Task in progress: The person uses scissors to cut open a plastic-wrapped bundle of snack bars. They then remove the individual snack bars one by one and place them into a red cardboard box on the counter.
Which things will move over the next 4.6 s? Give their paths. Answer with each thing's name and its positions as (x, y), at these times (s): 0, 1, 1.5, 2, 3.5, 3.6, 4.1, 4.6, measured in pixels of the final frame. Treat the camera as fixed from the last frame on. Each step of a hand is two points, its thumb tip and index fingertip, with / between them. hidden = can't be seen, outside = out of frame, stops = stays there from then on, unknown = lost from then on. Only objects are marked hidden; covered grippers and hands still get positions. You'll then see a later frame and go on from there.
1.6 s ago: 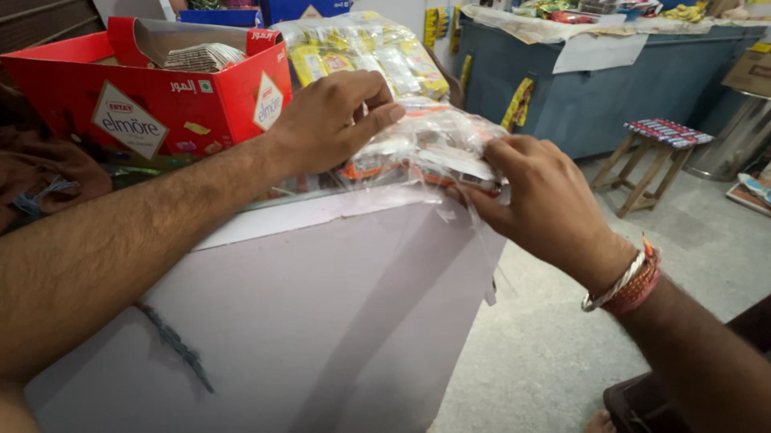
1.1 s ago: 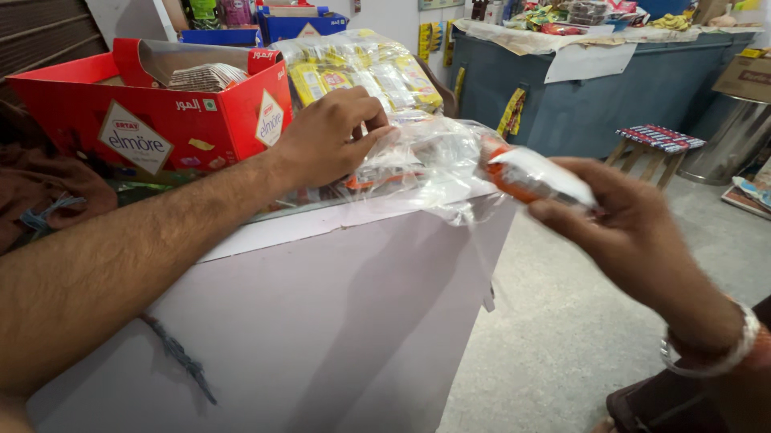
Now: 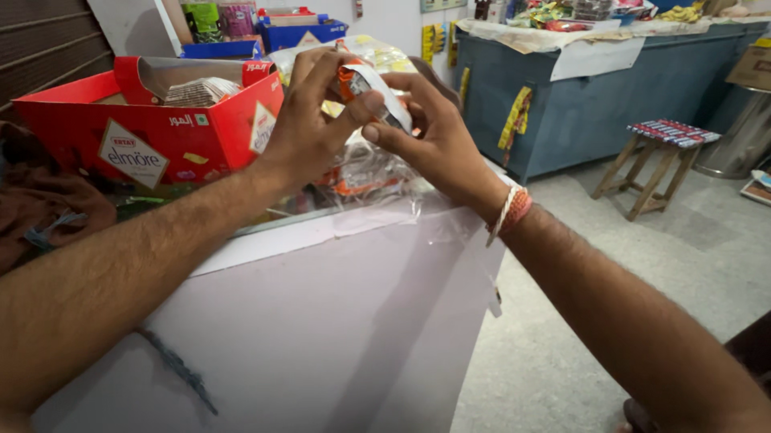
orange snack packet: (367, 94) (330, 51) outside (189, 56) (207, 100) (209, 101) (201, 102) (186, 105)
orange snack packet: hidden (392, 74) (382, 87) (378, 89) (378, 89) (378, 89) (361, 97) (360, 108)
left hand: (377, 104)/(360, 65) (353, 67)/(316, 19) (206, 7)/outside (201, 76)/(196, 40) (202, 96)/(189, 87) (202, 95)/(186, 85) (294, 53)/(277, 6) (351, 133)/(351, 73)
right hand: (368, 135)/(377, 86) (417, 96)/(402, 105) (403, 102)/(394, 115) (402, 101)/(388, 111) (407, 101)/(391, 109) (406, 101)/(391, 110) (388, 108)/(372, 107) (385, 116)/(371, 110)

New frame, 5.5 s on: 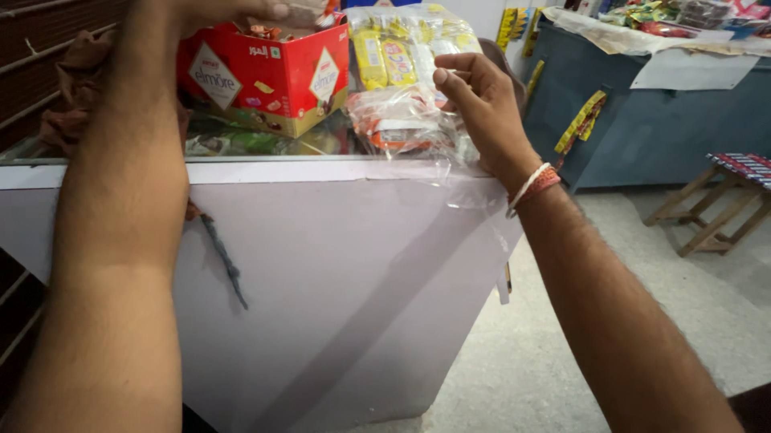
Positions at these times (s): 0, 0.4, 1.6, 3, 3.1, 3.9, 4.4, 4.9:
orange snack packet: (309, 30) (274, 21) hidden (251, 11) stops
clear plastic bundle of orange snack packets: (404, 124) (404, 124) (404, 124) (444, 118) (443, 117) (423, 113) (431, 110) (446, 111)
right hand: (439, 73)/(437, 64) (438, 76)/(435, 67) (435, 76)/(431, 71) (513, 53)/(512, 62) (505, 92)/(513, 103) (423, 149)/(452, 141) (416, 139)/(453, 118) (423, 146)/(455, 114)

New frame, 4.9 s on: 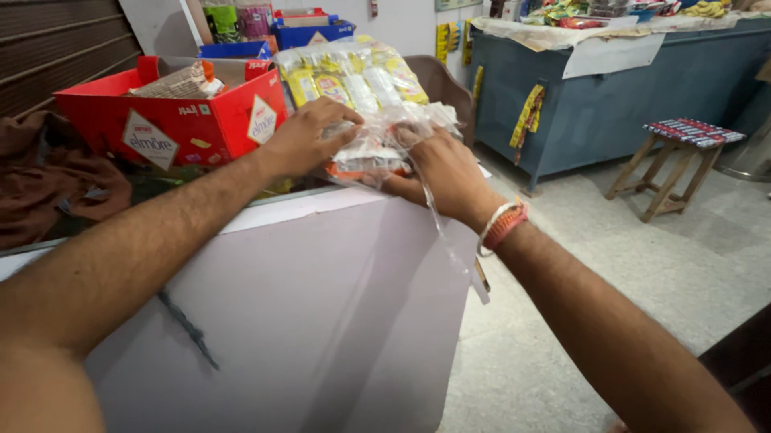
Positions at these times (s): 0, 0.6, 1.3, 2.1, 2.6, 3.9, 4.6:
orange snack packet: (367, 162) (425, 167) (476, 42) (375, 118) (378, 122) (373, 118) (369, 112)
clear plastic bundle of orange snack packets: (388, 144) (383, 144) (395, 147) (369, 167) stops
left hand: (354, 136)/(356, 125) (357, 142)/(358, 126) (360, 151)/(362, 129) (373, 146)/(359, 86) (378, 145)/(362, 104) (371, 139)/(353, 93) (365, 134)/(349, 93)
right hand: (373, 180)/(397, 144) (425, 185)/(434, 150) (469, 75)/(486, 33) (376, 135)/(380, 112) (378, 141)/(380, 104) (377, 137)/(389, 120) (378, 135)/(400, 146)

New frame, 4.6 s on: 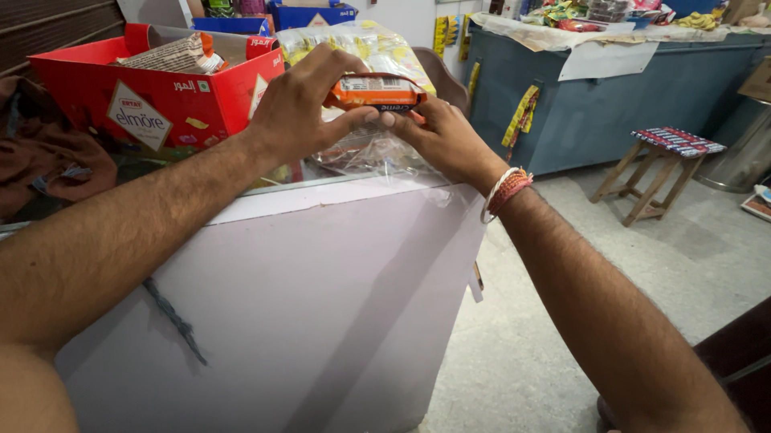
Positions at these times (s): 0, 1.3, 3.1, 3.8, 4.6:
orange snack packet: (376, 93) (376, 94) hidden (222, 25) (229, 52)
left hand: (371, 117)/(356, 70) (370, 122)/(356, 73) outside (233, 46)/(188, 9) (224, 37)/(195, 32)
right hand: (384, 118)/(406, 132) (382, 132)/(386, 121) (381, 129)/(390, 112) stops

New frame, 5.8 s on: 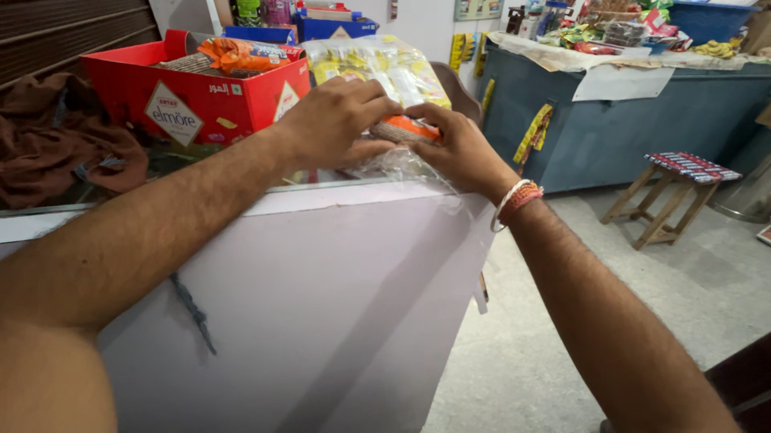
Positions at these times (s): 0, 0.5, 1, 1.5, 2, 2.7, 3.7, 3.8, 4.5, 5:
orange snack packet: (406, 129) (398, 108) (270, 7) (228, 15) (199, 14) (190, 23) (196, 24) (204, 26) (211, 8) (228, 12)
left hand: (390, 152)/(395, 111) (381, 127)/(388, 86) (274, 12)/(252, 4) (230, 33)/(201, 3) (202, 28)/(170, 7) (197, 35)/(165, 9) outside/(167, 5) (191, 3)/outside (223, 32)/(197, 3) (233, 40)/(206, 14)

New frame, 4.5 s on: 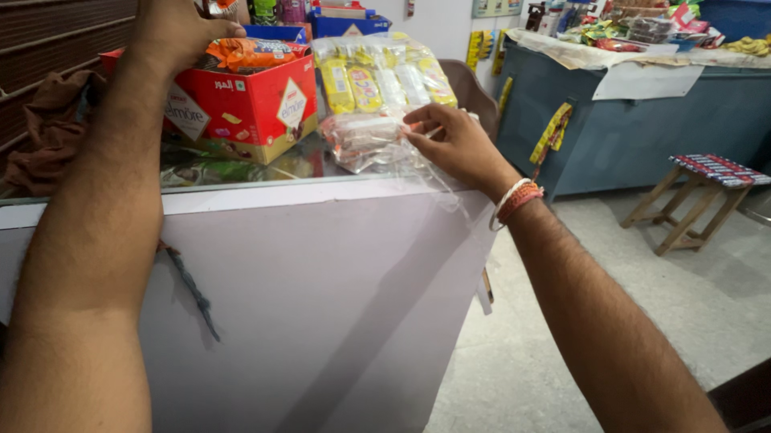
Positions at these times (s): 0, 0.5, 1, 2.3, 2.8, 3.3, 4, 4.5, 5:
orange snack packet: (225, 8) (241, 12) (261, 31) stops
clear plastic bundle of orange snack packets: (373, 142) (373, 142) (373, 142) (373, 142) (373, 142) (373, 142) (373, 142) (387, 147) (390, 145)
left hand: (238, 32)/(214, 4) (247, 39)/(223, 15) (246, 31)/(236, 28) outside/(180, 5) unknown

